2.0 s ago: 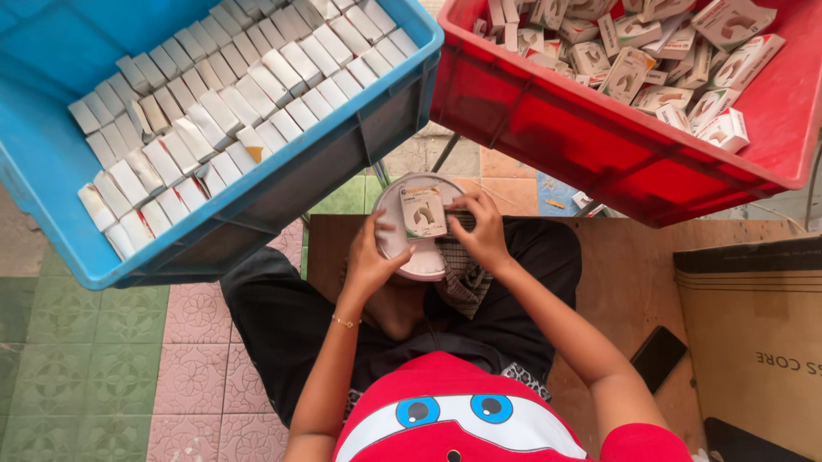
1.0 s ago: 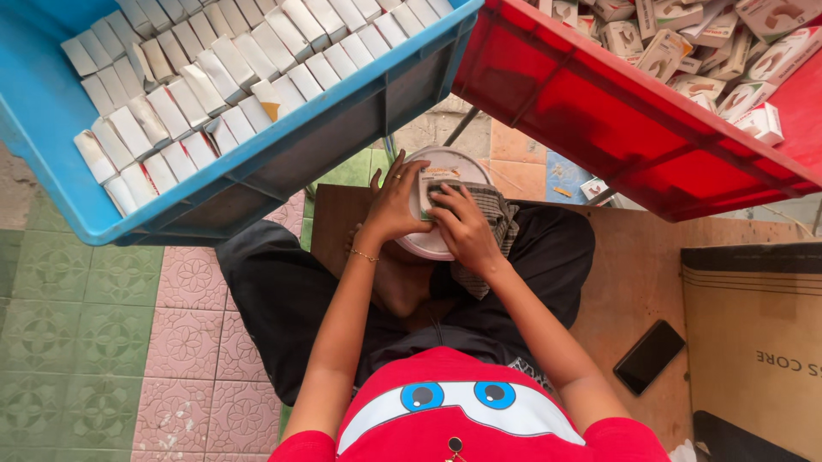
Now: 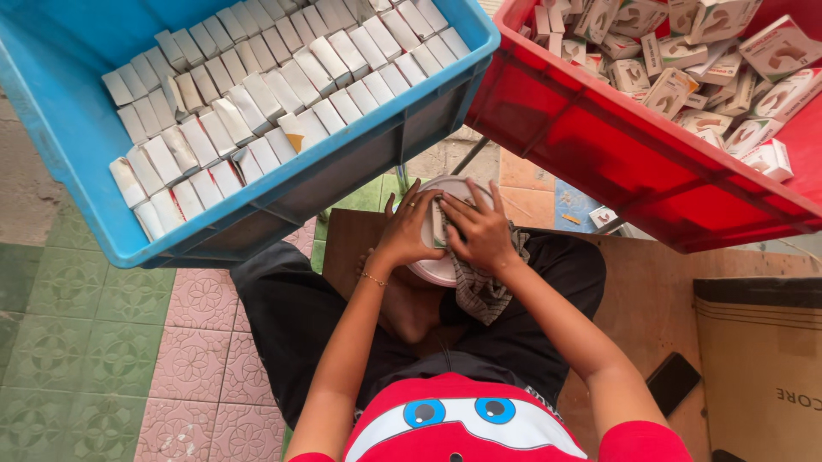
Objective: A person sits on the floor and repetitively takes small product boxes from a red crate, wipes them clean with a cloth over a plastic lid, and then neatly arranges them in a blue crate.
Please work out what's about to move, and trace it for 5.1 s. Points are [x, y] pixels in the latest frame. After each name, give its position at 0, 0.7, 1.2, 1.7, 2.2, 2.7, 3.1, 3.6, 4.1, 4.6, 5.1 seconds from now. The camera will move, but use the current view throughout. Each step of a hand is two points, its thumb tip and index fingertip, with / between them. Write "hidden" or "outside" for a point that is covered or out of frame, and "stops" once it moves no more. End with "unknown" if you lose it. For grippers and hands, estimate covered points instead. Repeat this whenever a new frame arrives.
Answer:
right hand: [448, 226]/[439, 202] [440, 253]/[433, 223] [449, 228]/[441, 206] [449, 229]/[438, 212] [439, 240]/[431, 235] [445, 250]/[434, 230] [453, 243]/[442, 221] [446, 264]/[433, 241] [473, 219]/[473, 215] [444, 254]/[449, 228] [472, 236]/[466, 217]

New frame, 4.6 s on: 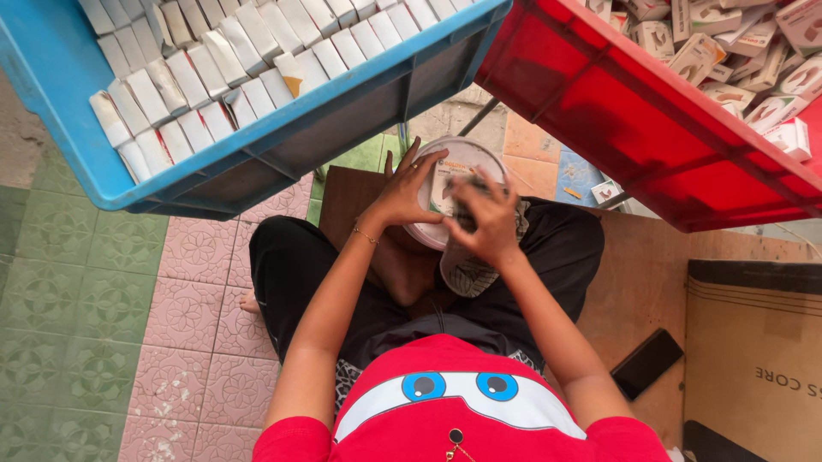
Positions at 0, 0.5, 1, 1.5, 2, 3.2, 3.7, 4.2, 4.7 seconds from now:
right hand: [444, 218]/[451, 191] [475, 201]/[470, 180] [448, 230]/[443, 199] [433, 233]/[437, 194] [464, 195]/[463, 170] [447, 217]/[447, 188] [434, 219]/[433, 194] [470, 197]/[465, 175] [443, 230]/[438, 207]

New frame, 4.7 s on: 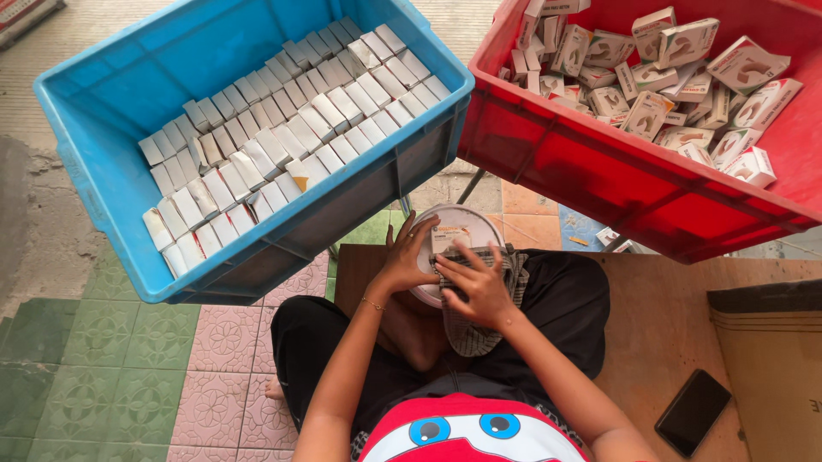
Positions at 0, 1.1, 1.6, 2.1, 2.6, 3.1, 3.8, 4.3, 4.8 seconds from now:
small white printed product box: [450, 245] [448, 249] [453, 251] [467, 253] [474, 245] [461, 261] [462, 260] [459, 254] [459, 248]
left hand: [440, 281]/[439, 223] [447, 283]/[438, 222] [443, 284]/[440, 224] [468, 283]/[471, 222] [453, 282]/[461, 225] [458, 283]/[461, 232] stops
right hand: [442, 291]/[435, 270] [461, 266]/[457, 242] [475, 278]/[468, 264] [498, 254]/[495, 247] [456, 285]/[445, 268] [469, 280]/[458, 248] [484, 275]/[460, 248] [476, 288]/[456, 265] [461, 309]/[444, 288]

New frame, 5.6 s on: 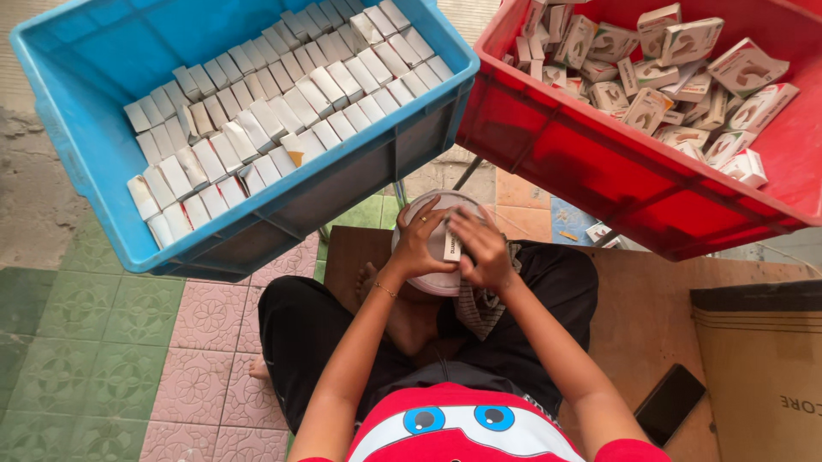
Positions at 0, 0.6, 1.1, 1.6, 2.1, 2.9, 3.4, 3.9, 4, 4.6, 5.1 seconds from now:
grey checked cloth: [482, 293] [481, 293] [482, 293] [480, 289] [476, 288] [477, 289] [489, 278] [486, 283] [483, 283] stops
left hand: [458, 268]/[454, 212] [462, 274]/[456, 210] [460, 275]/[460, 213] [459, 274]/[460, 213] [460, 277]/[458, 217] [462, 273]/[455, 218] [443, 276]/[461, 207] [438, 275]/[434, 200] [434, 276]/[434, 201] [440, 266]/[439, 207] [443, 271]/[437, 208]
right hand: [459, 260]/[446, 223] [475, 264]/[462, 235] [468, 289]/[449, 257] [466, 283]/[446, 250] [463, 261]/[446, 246] [477, 245]/[452, 224] [447, 290]/[447, 241] [442, 286]/[436, 247] [439, 285]/[430, 249] [432, 272]/[428, 241] [430, 265]/[424, 234]

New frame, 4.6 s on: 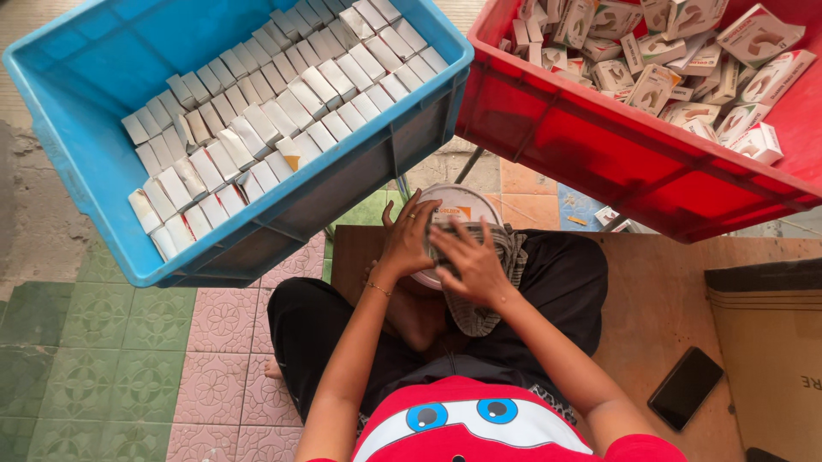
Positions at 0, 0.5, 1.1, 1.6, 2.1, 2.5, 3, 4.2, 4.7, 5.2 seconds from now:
right hand: [434, 270]/[429, 238] [432, 263]/[425, 232] [450, 242]/[438, 229] [436, 266]/[424, 256] [452, 243]/[438, 232] [445, 252]/[434, 239] [440, 266]/[427, 251] [458, 241]/[445, 225] [443, 270]/[430, 247] [450, 245]/[441, 223]

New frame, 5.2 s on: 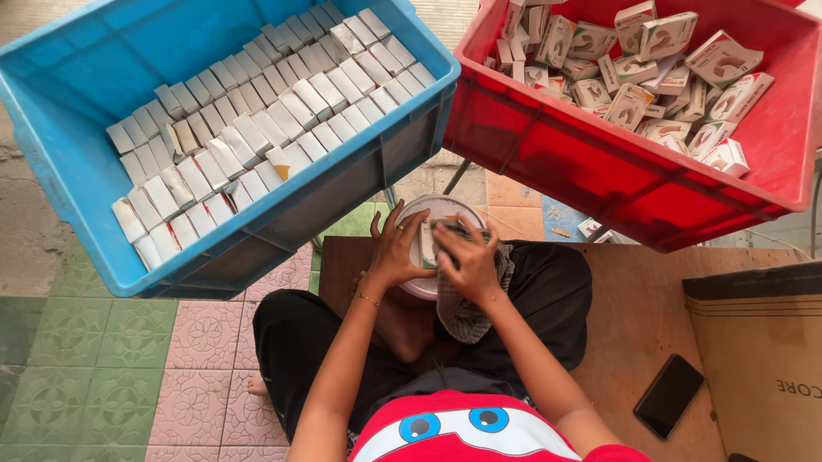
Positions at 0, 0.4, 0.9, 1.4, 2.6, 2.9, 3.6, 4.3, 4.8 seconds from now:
left hand: [435, 275]/[429, 214] [432, 272]/[428, 213] [435, 276]/[428, 214] [430, 274]/[428, 214] [427, 275]/[430, 212] [429, 278]/[428, 213] [433, 275]/[430, 212] [457, 281]/[456, 213] [449, 278]/[450, 215]
right hand: [440, 254]/[431, 233] [432, 280]/[418, 265] [455, 267]/[444, 245] [431, 264]/[421, 241] [423, 275]/[418, 246] [422, 274]/[418, 242] [450, 267]/[443, 241] [479, 256]/[477, 250] [461, 266]/[449, 245]

